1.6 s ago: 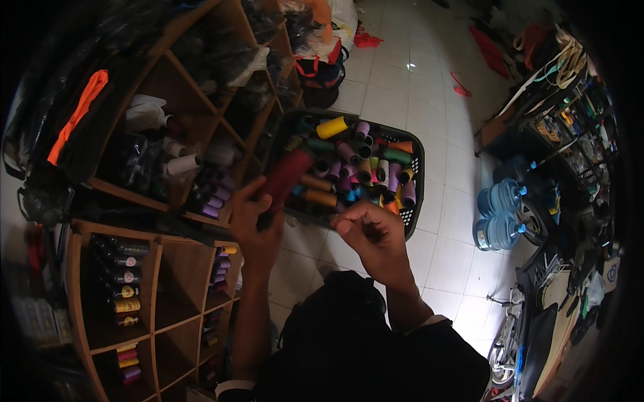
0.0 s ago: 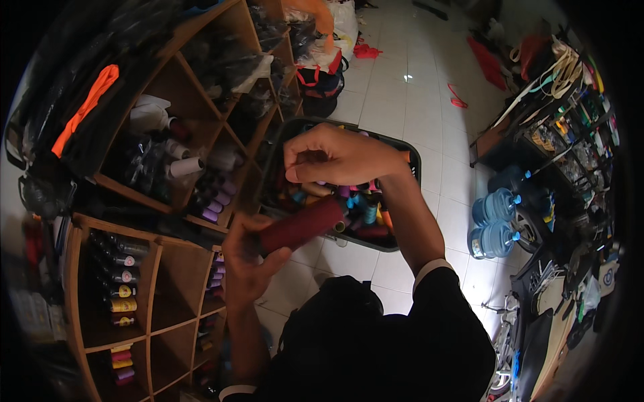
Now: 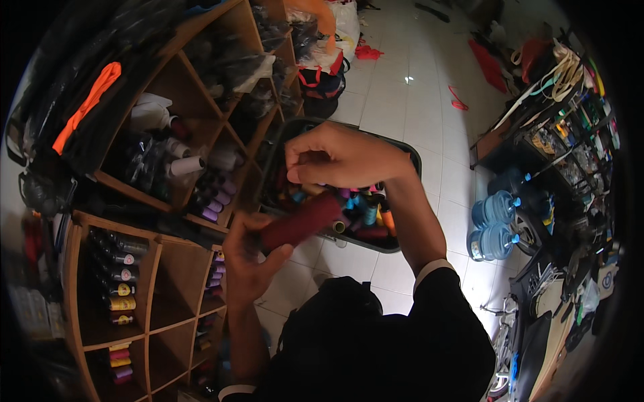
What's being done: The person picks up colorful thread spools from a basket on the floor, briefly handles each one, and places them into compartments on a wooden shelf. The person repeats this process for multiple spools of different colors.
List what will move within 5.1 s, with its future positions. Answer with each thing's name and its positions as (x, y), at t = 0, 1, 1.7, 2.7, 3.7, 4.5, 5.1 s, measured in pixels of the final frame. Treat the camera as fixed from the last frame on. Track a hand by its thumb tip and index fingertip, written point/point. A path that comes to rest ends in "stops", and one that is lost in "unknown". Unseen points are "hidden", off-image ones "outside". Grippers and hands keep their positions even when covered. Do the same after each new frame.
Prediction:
dark red thread spool: (300, 222) (299, 226) (264, 206) (256, 207) (253, 210) (261, 209) (256, 213)
left hand: (288, 246)/(265, 225) (287, 252)/(262, 230) (267, 230)/(239, 220) (233, 223)/(252, 194) (246, 220)/(253, 195) (250, 217)/(262, 196) (229, 216)/(267, 202)
right hand: (296, 180)/(302, 179) (284, 198)/(289, 199) (297, 204)/(304, 196) (274, 201)/(276, 200) (276, 215)/(278, 202) (276, 212)/(283, 202) (281, 207)/(282, 186)

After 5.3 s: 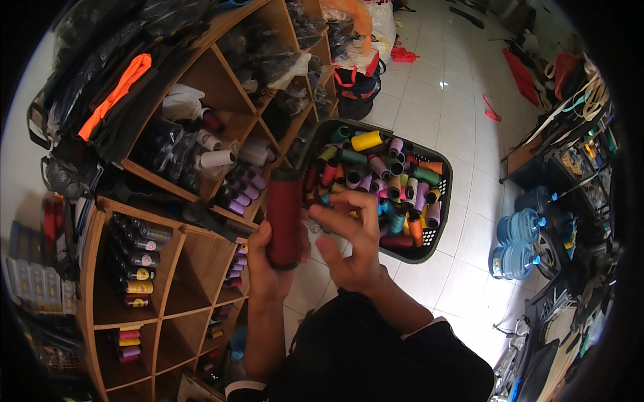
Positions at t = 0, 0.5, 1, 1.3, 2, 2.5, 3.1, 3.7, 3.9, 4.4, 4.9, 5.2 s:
dark red thread spool: (284, 218) (273, 214) (221, 232) (200, 274) (154, 367) (132, 367) (128, 361) stops
left hand: (256, 221)/(292, 205) (249, 220)/(284, 207) (242, 243)/(244, 222) (242, 279)/(222, 259) (176, 359)/(166, 357) (148, 359)/(142, 361) (149, 355)/(138, 355) (152, 358)/(143, 356) (152, 358)/(142, 356) (153, 360)/(143, 356) (153, 360)/(144, 357) (169, 364)/(170, 351)
right hand: (315, 238)/(315, 208) (303, 251)/(301, 210) (267, 261)/(264, 225) (248, 280)/(238, 254) (186, 361)/(168, 349) (153, 362)/(143, 353) (144, 367)/(140, 349) (149, 369)/(147, 355) (147, 368)/(146, 355) (146, 362)/(145, 353) (148, 360)/(144, 350) (170, 375)/(163, 366)

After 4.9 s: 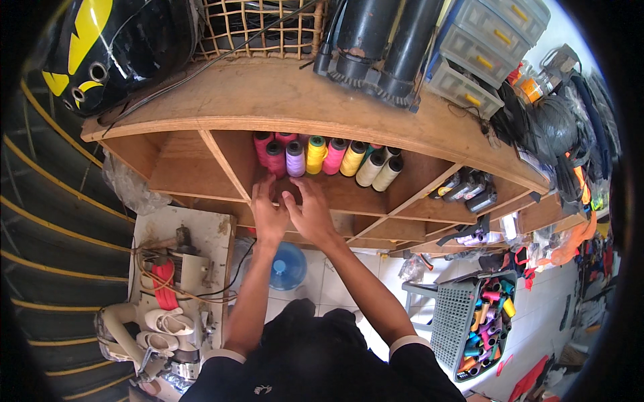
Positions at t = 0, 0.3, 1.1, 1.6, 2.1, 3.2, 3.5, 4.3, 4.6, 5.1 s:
light purple thread spool: (510, 326) (510, 326) (510, 326) (510, 326) (510, 326) (510, 326) (510, 326) (510, 327) (524, 333) (529, 336)
left hand: (279, 195)/(275, 178) (299, 230)/(320, 225) (292, 310)/(289, 304) (326, 324)/(320, 326) (349, 317)/(341, 318) (330, 315)/(322, 316) (327, 315)/(318, 315) (335, 315)/(328, 313) (425, 311)/(423, 305) (506, 337)/(512, 321)
right hand: (288, 194)/(294, 179) (307, 252)/(301, 228) (384, 331)/(385, 330) (456, 349)/(457, 348) (461, 348)/(464, 348) (487, 333)/(485, 337) (496, 340)/(494, 344) (507, 322)/(506, 330) (517, 339)/(518, 339) (522, 337)/(529, 326)

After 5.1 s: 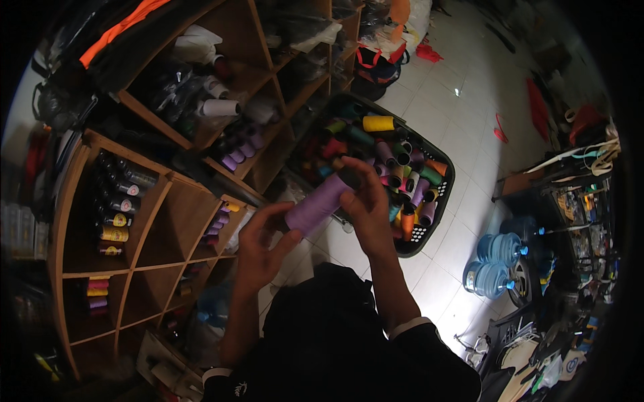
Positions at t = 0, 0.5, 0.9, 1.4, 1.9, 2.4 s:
light purple thread spool: (320, 203) (277, 203) (252, 201) (244, 206) (225, 203) (209, 212)
left hand: (299, 234)/(288, 203) (283, 242)/(240, 225) (275, 240)/(246, 251) (272, 243)/(251, 255) (251, 240)/(217, 250) (244, 244)/(216, 263)
right hand: (336, 198)/(347, 161) (295, 241)/(297, 215) (271, 237)/(272, 230) (269, 231)/(272, 225) (275, 221)/(280, 203) (239, 245)/(234, 233)

